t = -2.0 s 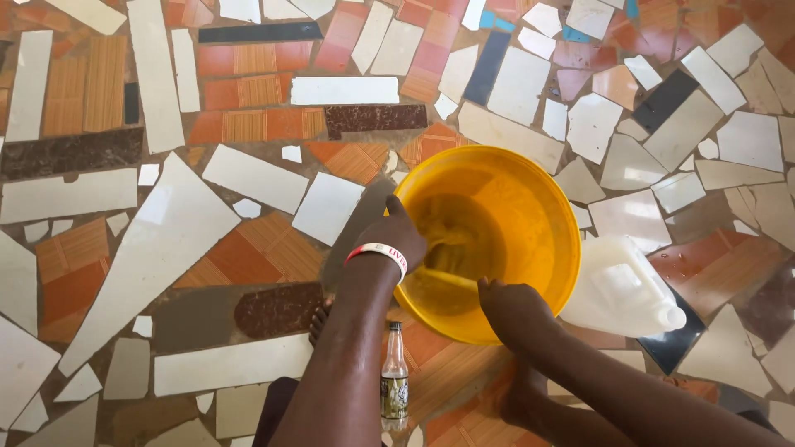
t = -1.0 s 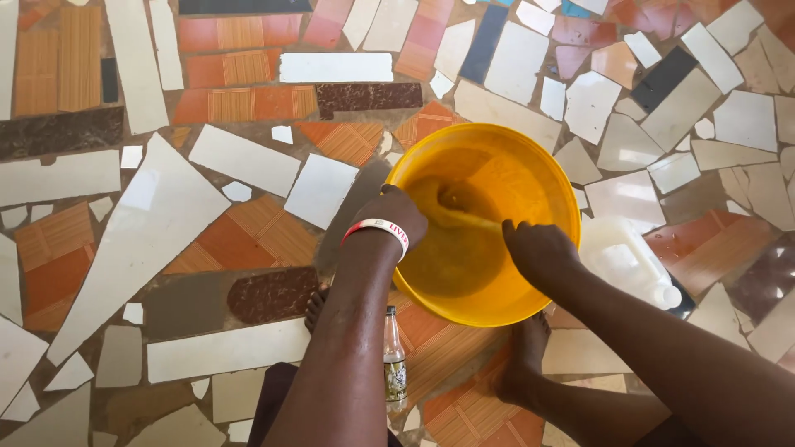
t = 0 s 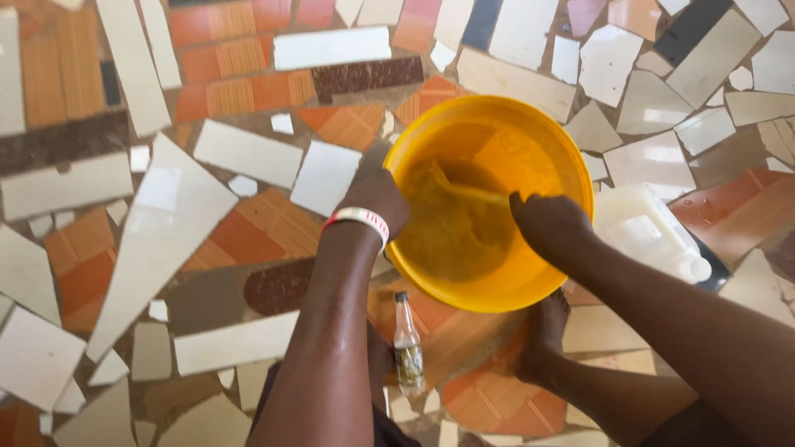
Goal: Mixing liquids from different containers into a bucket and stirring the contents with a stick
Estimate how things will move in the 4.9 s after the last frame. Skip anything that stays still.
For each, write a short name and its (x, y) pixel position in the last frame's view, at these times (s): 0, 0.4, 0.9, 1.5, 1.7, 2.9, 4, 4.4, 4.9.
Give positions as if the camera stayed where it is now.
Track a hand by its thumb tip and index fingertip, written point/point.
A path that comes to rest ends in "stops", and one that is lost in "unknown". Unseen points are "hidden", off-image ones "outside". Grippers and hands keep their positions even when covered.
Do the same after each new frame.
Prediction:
wooden stirring stick: (482, 196) (474, 243) (495, 172) (471, 244) (476, 198) (523, 222) (444, 207) (507, 225) (487, 173)
right hand: (534, 212)/(521, 198) (530, 249)/(512, 243) (545, 190)/(532, 180) (522, 247)/(506, 239) (527, 204)/(512, 198) (554, 238)/(555, 237) (478, 201)/(488, 211) (537, 231)/(539, 232) (535, 181)/(536, 186)

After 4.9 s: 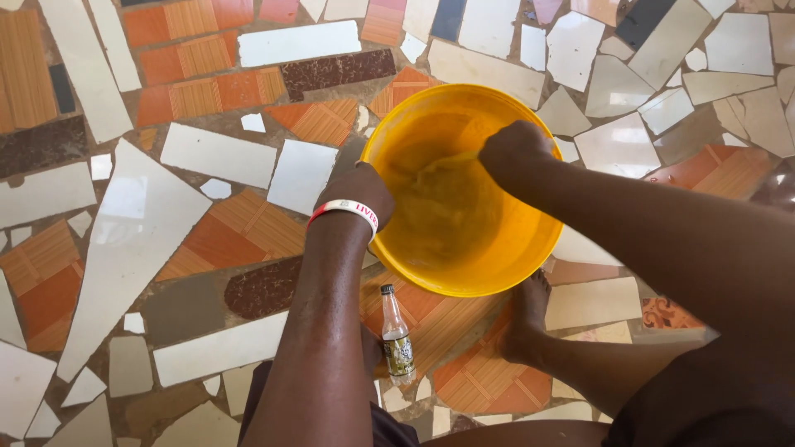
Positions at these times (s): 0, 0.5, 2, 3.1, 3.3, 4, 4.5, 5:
wooden stirring stick: (462, 159) (429, 180) (482, 148) (443, 226) (442, 189) (448, 225) (454, 177) (457, 204)
yellow plastic bucket: (461, 190) (466, 192) (459, 174) (466, 177) (467, 188) (463, 191) (464, 186) (467, 183)
right hand: (510, 164)/(511, 169) (479, 174)/(480, 180) (546, 151)/(540, 153) (496, 227)/(482, 218) (494, 190)/(488, 187) (501, 232)/(484, 219) (512, 184)/(501, 182) (504, 213)/(487, 197)

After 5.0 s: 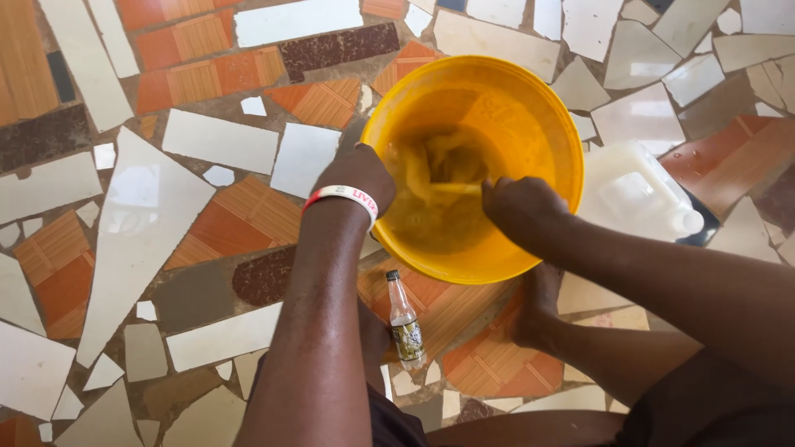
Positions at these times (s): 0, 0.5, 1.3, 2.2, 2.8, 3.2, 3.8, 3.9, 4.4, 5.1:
wooden stirring stick: (462, 190) (454, 180) (459, 231) (463, 217) (478, 141) (459, 231) (481, 151) (482, 177) (458, 195) (457, 226)
right hand: (511, 200)/(493, 183) (511, 187)/(505, 188) (517, 240)/(497, 225) (519, 230)/(503, 220) (525, 149)/(517, 137) (512, 239)/(490, 220) (535, 167)/(519, 147) (529, 188)/(510, 167) (521, 191)/(514, 190) (516, 233)/(495, 221)

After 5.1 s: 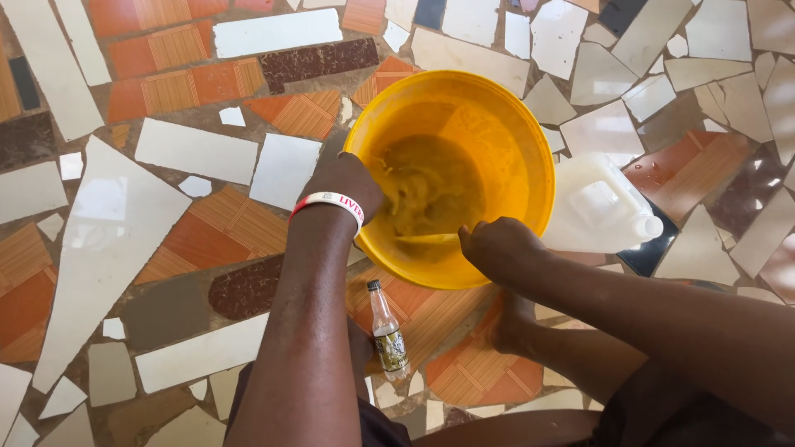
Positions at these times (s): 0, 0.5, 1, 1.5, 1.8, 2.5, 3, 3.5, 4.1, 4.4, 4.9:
wooden stirring stick: (437, 238) (447, 159) (441, 235) (458, 172) (447, 245) (423, 214) (473, 171) (425, 236) (474, 182) (439, 231) (471, 226)
left hand: (363, 188)/(340, 167) (360, 187)/(341, 170) (356, 192)/(337, 170) (362, 191)/(340, 167) (364, 192)/(340, 169) (359, 190)/(350, 182) (369, 193)/(348, 178) (367, 194)/(347, 180) (367, 192)/(347, 180) (364, 192)/(348, 180) (362, 196)/(350, 189)
right hand: (495, 243)/(474, 232) (501, 175)/(490, 160) (498, 229)/(497, 233) (510, 186)/(500, 171) (500, 267)/(482, 239) (429, 231)/(423, 217) (476, 179)/(465, 180) (438, 258)/(432, 261) (472, 199)/(479, 208) (447, 256)/(445, 256) (489, 241)/(476, 232)

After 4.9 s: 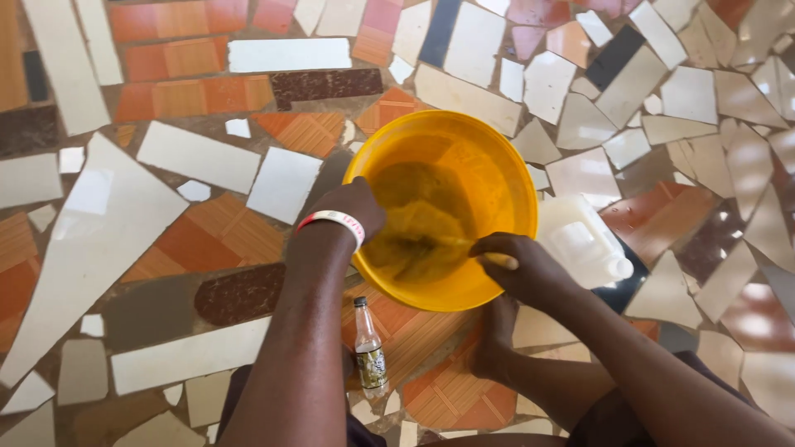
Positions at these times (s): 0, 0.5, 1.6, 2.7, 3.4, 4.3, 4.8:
wooden stirring stick: (470, 250) (440, 281) (429, 258) (415, 259) (473, 220) (475, 205) (424, 254)
right hand: (486, 265)/(474, 255) (454, 297)/(447, 292) (440, 278)/(431, 277) (428, 272)/(415, 274) (474, 225)/(471, 224) (479, 216)/(470, 213) (434, 267)/(428, 269)

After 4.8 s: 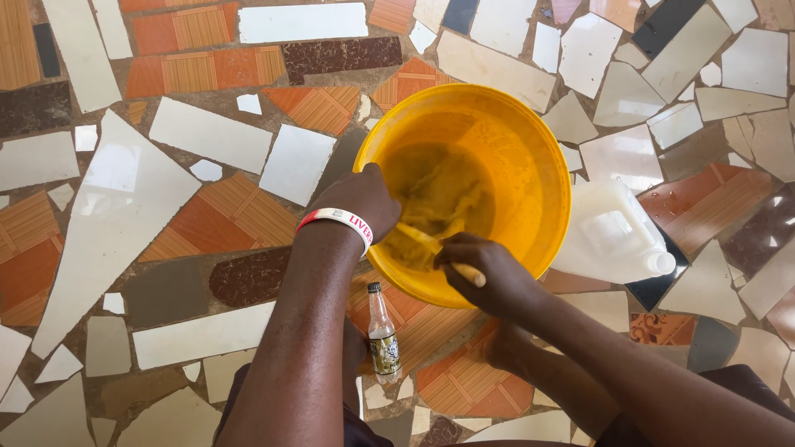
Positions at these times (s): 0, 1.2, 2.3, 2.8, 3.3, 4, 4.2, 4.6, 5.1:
wooden stirring stick: (437, 251) (436, 252) (438, 286) (509, 225) (492, 229) (503, 203) (482, 214) (445, 249) (500, 193)
right hand: (448, 266)/(440, 267) (450, 264)/(440, 267) (455, 306)/(439, 300) (521, 240)/(510, 237) (506, 246)/(494, 242) (511, 224)/(502, 220) (494, 239)/(484, 239) (465, 265)/(454, 269) (509, 213)/(500, 213)

